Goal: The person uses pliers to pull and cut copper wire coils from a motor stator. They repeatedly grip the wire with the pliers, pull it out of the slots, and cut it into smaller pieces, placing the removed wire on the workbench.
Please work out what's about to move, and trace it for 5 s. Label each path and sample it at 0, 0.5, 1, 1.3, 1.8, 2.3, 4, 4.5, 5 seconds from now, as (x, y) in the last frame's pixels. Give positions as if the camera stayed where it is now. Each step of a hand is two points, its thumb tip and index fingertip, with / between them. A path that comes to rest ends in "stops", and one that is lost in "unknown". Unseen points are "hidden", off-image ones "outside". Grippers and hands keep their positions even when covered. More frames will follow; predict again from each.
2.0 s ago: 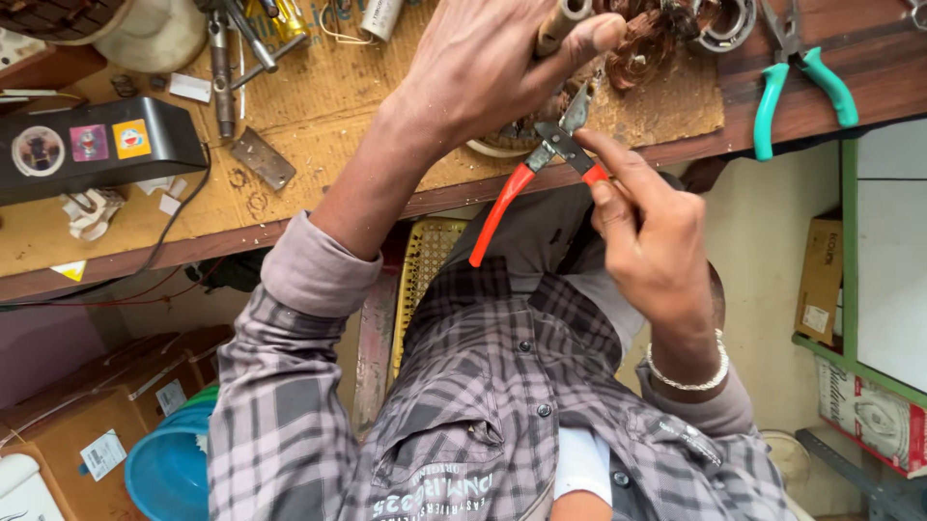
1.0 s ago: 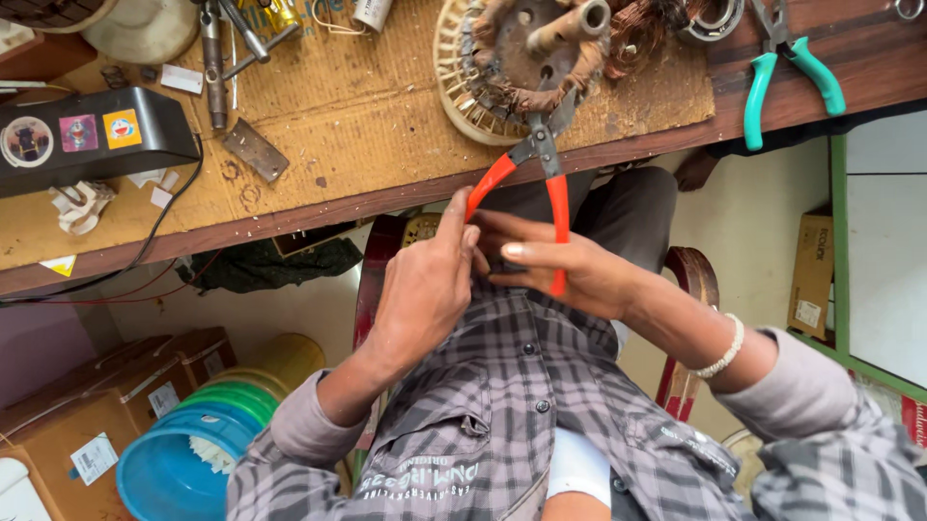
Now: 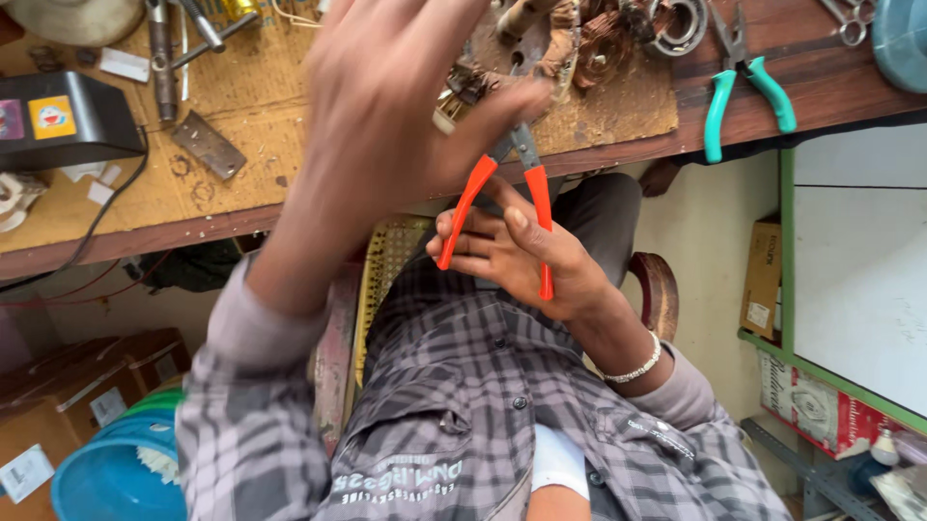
red-handled cutting pliers: (516, 153) (514, 157) (506, 155) (509, 157) (528, 151) (531, 160) (519, 153) (614, 202) (658, 218)
motor stator with shaft and copper coils: (510, 52) (518, 71) (506, 72) (497, 73) (506, 63) (506, 72) (498, 63) (510, 70) (526, 78)
left hand: (532, 112)/(477, 40) (562, 19)/outside unknown
right hand: (525, 221)/(467, 176) (501, 211)/(451, 185) (484, 224)/(450, 209) (497, 237)/(463, 214) (559, 195)/(561, 144) (553, 199)/(553, 143) (494, 188)/(487, 181) (585, 223)/(550, 222) (674, 248)/(635, 205)

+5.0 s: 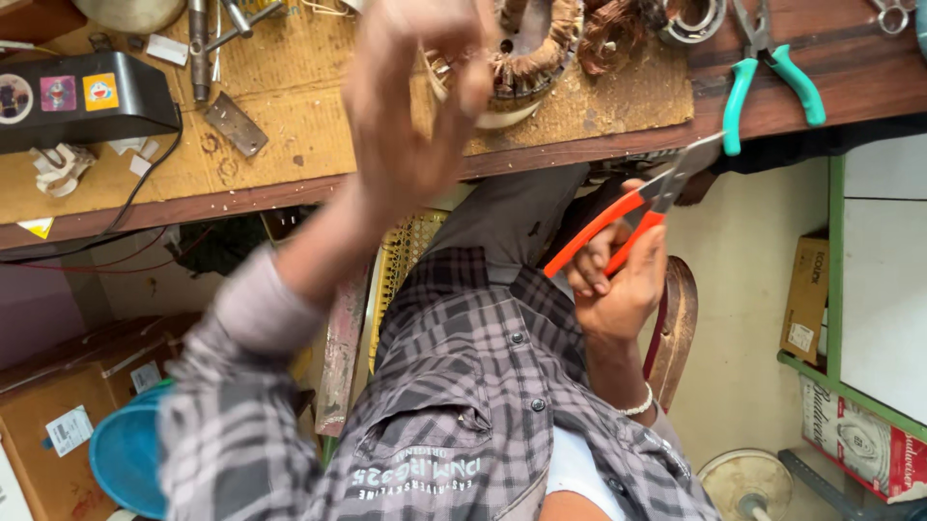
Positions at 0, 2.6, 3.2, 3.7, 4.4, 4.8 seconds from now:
red-handled cutting pliers: (653, 200) (519, 121) (489, 112) (504, 83) (485, 127) (500, 132)
motor stator with shaft and copper coils: (504, 46) hidden (476, 68) (477, 60) stops
right hand: (669, 229)/(631, 187) (550, 160)/(565, 112) (532, 143)/(528, 101) (563, 136)/(538, 86) (481, 202)/(439, 166) (508, 189)/(434, 159)

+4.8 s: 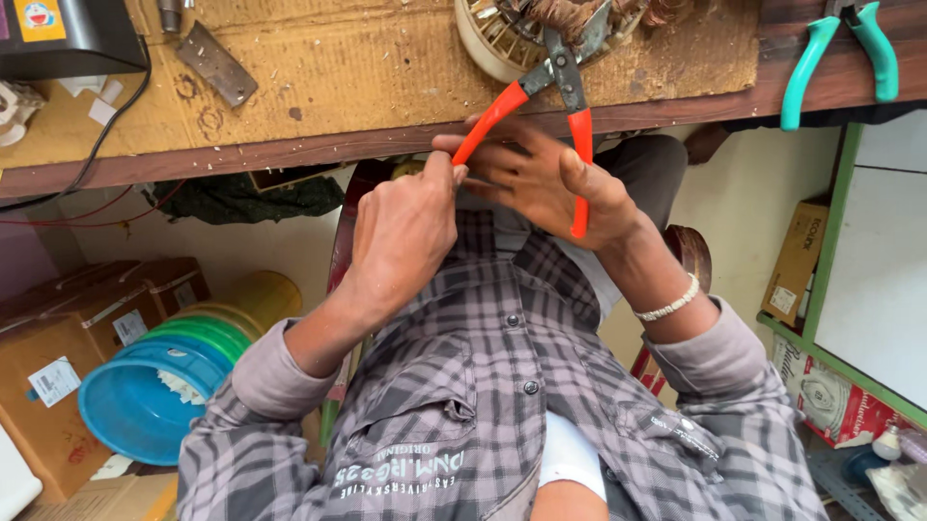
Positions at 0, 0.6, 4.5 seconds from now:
red-handled cutting pliers: (556, 82) (549, 79) (682, 145)
left hand: (459, 172)/(438, 182) (456, 127)/(459, 124) unknown
right hand: (572, 163)/(471, 112) (554, 172)/(528, 93) (654, 166)/(600, 162)

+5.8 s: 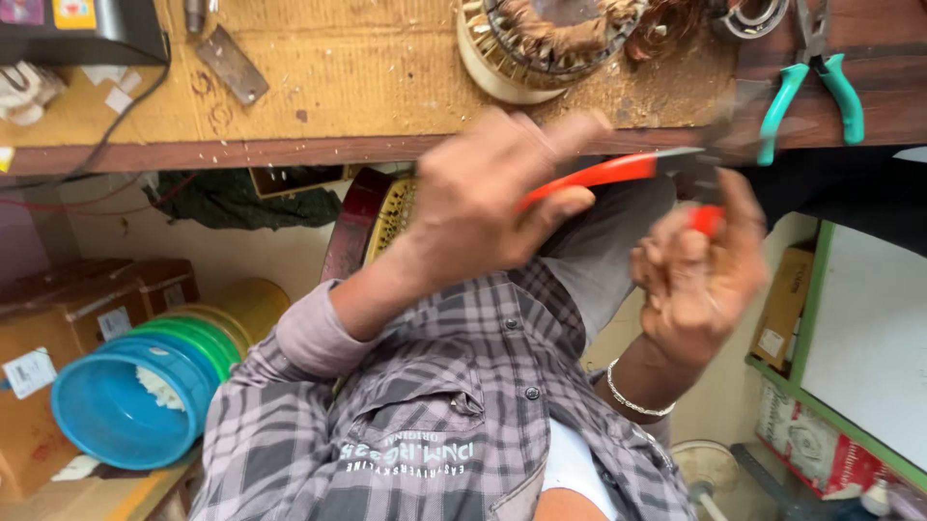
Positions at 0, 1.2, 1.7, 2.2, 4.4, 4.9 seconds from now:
red-handled cutting pliers: (678, 174) (568, 81) (575, 69) (580, 66) (529, 116) (569, 130)
motor stator with shaft and copper coils: (547, 26) (558, 3) outside outside hidden hidden
left hand: (593, 190)/(601, 115) outside unknown
right hand: (692, 232)/(710, 178) (580, 122)/(612, 101) (608, 103)/(619, 39) (633, 108)/(613, 55) (485, 200)/(480, 174) (540, 200)/(523, 167)

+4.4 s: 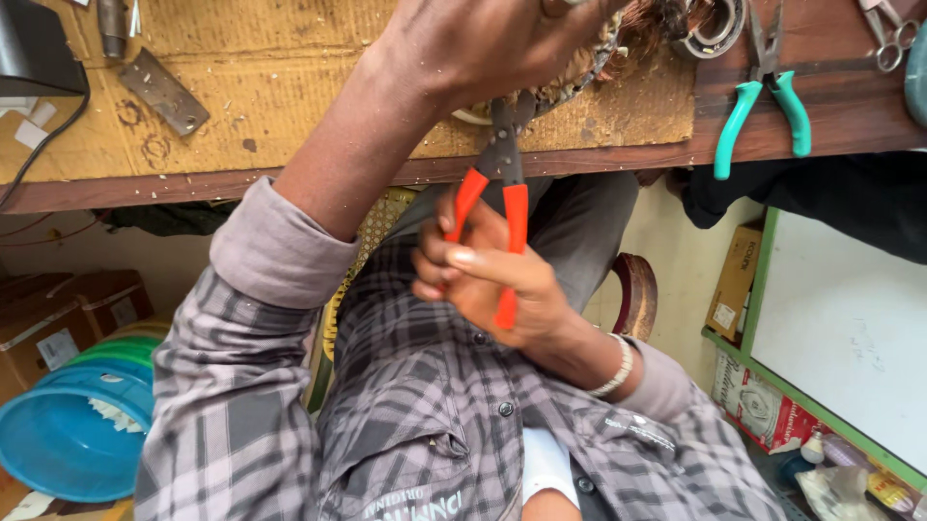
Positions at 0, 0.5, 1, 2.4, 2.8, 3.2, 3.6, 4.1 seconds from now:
red-handled cutting pliers: (500, 162) (540, 164) (637, 207) (711, 287) (708, 277) (726, 290) (638, 261) (641, 238)
motor stator with shaft and copper coils: hidden hidden (546, 25) (528, 9) (545, 2) (536, 4) (516, 4) (516, 4)
right hand: (461, 256)/(452, 222) (515, 239)/(494, 201) (606, 249)/(576, 219) (703, 274)/(699, 263) (691, 264)/(690, 255) (699, 270)/(701, 259) (622, 273)/(612, 248) (658, 265)/(616, 227)

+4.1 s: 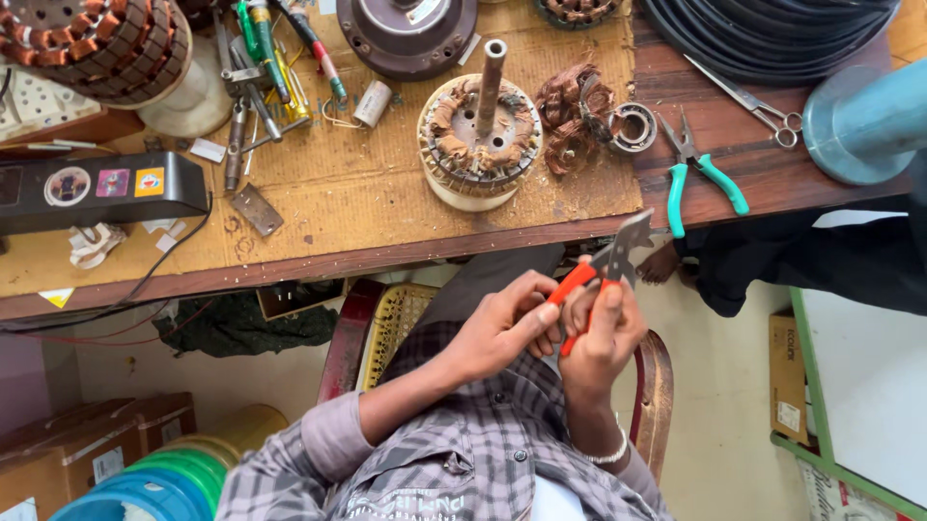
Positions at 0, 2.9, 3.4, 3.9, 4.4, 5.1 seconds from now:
red-handled cutting pliers: (603, 272) (488, 216) (489, 227) (488, 207) (489, 203) (490, 217)
motor stator with shaft and copper coils: (479, 136) (492, 149) (489, 151) (485, 154) stops
left hand: (551, 304)/(557, 305) (515, 127)/(498, 121) unknown
right hand: (615, 288)/(585, 269) (515, 250)/(504, 218) (512, 253)/(531, 229) (515, 233)/(519, 201) (533, 242)/(514, 203) (494, 273)/(453, 256)

